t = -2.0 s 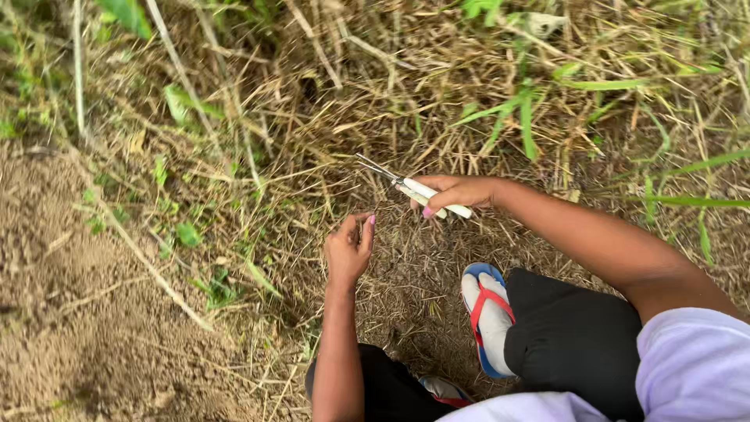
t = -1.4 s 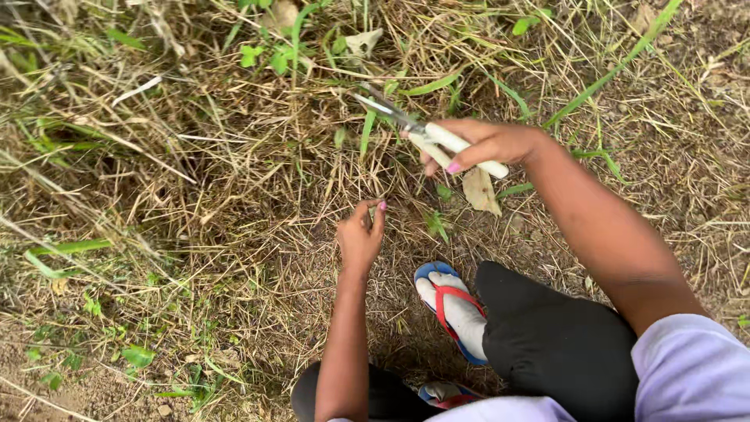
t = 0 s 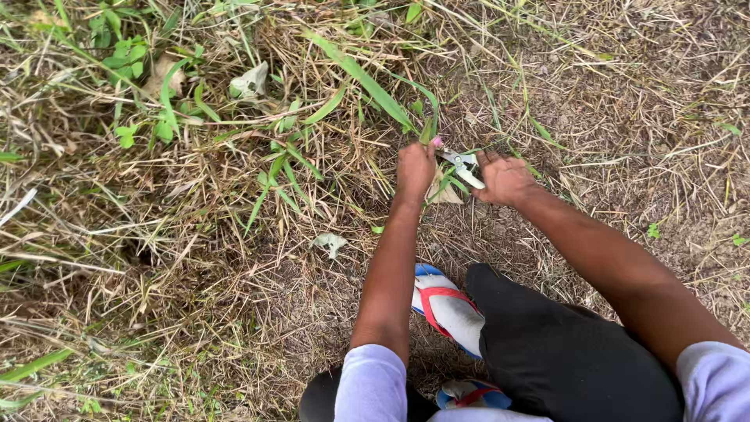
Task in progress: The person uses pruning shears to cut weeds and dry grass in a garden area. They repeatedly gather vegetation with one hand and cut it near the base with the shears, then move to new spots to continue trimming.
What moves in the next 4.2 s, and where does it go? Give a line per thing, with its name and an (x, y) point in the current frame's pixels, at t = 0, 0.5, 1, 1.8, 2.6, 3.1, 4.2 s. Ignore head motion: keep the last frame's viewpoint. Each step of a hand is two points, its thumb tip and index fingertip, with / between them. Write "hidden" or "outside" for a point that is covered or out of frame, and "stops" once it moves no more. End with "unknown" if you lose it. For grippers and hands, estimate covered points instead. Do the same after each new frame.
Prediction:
white-handled pruning shears: (462, 164) (462, 165) (455, 162) (404, 146) (350, 171) (312, 241) outside
bunch of long green grass blades: (398, 115) (391, 123) (391, 118) (258, 208) outside outside outside
left hand: (433, 144)/(428, 158) (429, 151)/(427, 151) (420, 155)/(421, 147) (367, 213)/(375, 207) (205, 376)/(215, 363) (209, 416)/(215, 398) outside/(267, 415)
right hand: (472, 195)/(482, 150) (470, 192)/(481, 149) (473, 188)/(477, 147) (407, 174)/(405, 125) (348, 194)/(334, 149) (325, 253)/(285, 223) outside

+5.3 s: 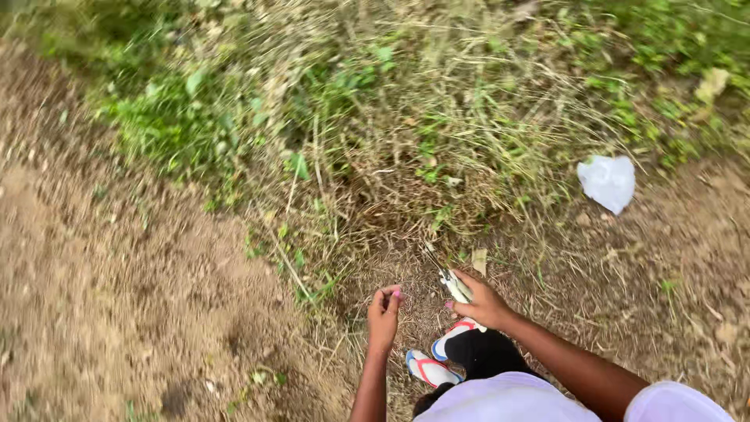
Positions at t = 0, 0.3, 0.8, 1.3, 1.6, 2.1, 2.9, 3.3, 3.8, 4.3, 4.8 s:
white-handled pruning shears: (452, 282) (517, 274) (531, 345) outside outside outside outside outside outside outside outside
left hand: (395, 293)/(398, 289) (446, 272)/(450, 269) (475, 294)/(481, 294) (527, 387)/(530, 386) (516, 416)/(520, 414) outside outside outside outside outside outside
right hand: (452, 306)/(454, 270) (507, 295)/(522, 266) (509, 347)/(545, 342) outside outside (461, 414)/outside outside outside outside outside outside

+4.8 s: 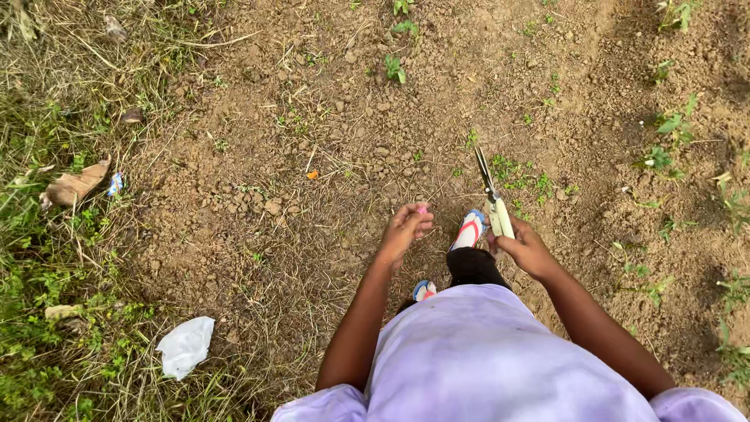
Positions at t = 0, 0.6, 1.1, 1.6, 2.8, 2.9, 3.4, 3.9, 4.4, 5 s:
white-handled pruning shears: (497, 207) (586, 94) (650, 40) outside outside outside outside outside outside outside
left hand: (423, 210)/(428, 206) (527, 76)/(527, 79) (588, 11)/(588, 19) outside outside outside outside outside outside outside
right hand: (499, 240)/(488, 223) (583, 120)/(574, 109) (639, 67)/(628, 59) outside outside outside outside outside outside outside

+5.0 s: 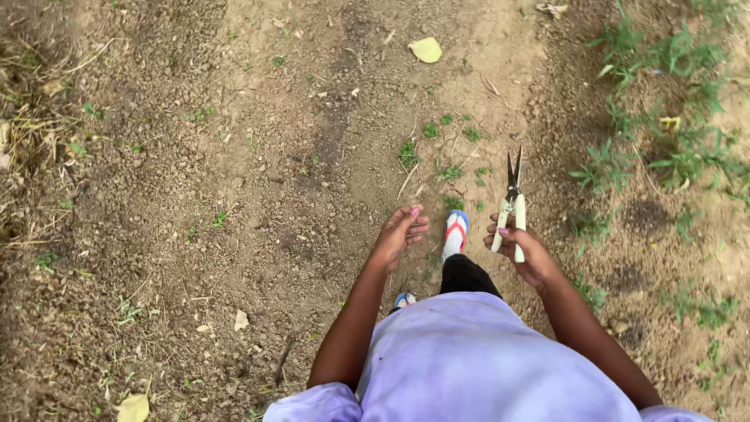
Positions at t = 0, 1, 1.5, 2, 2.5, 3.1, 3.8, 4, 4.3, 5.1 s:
white-handled pruning shears: (512, 205) outside outside outside outside outside outside outside outside outside
left hand: (413, 213)/(419, 211) (293, 50)/(298, 49) (261, 5)/(266, 6) outside outside outside outside outside outside outside
right hand: (504, 233)/(493, 219) outside/(362, 2) outside outside outside outside outside outside outside outside

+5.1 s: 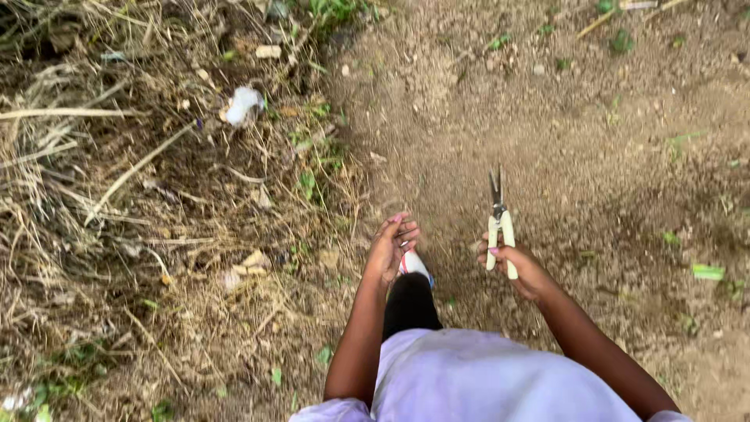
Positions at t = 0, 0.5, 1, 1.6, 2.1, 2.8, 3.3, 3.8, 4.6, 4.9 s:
white-handled pruning shears: (499, 220) (449, 89) outside outside outside outside outside outside outside outside
left hand: (397, 217)/(406, 214) (332, 106)/(344, 104) (335, 1)/(346, 5) outside outside outside outside outside outside outside
right hand: (497, 252)/(486, 238) (444, 120)/(436, 114) (441, 5)/(433, 8) outside outside outside outside outside outside outside

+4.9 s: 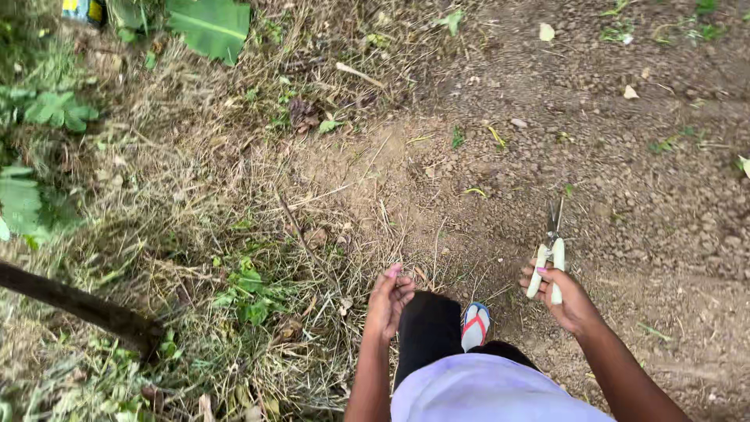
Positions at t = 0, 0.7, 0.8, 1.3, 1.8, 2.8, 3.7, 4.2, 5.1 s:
white-handled pruning shears: (550, 249) (394, 86) (373, 67) (291, 24) outside outside outside outside outside
left hand: (392, 272)/(400, 265) (279, 137)/(289, 137) (255, 124)/(265, 122) (197, 99)/(206, 107) (130, 35)/(135, 41) outside outside outside outside
right hand: (543, 271)/(531, 262) (393, 107)/(390, 109) (372, 88)/(369, 91) (292, 37)/(293, 45) outside outside outside outside outside

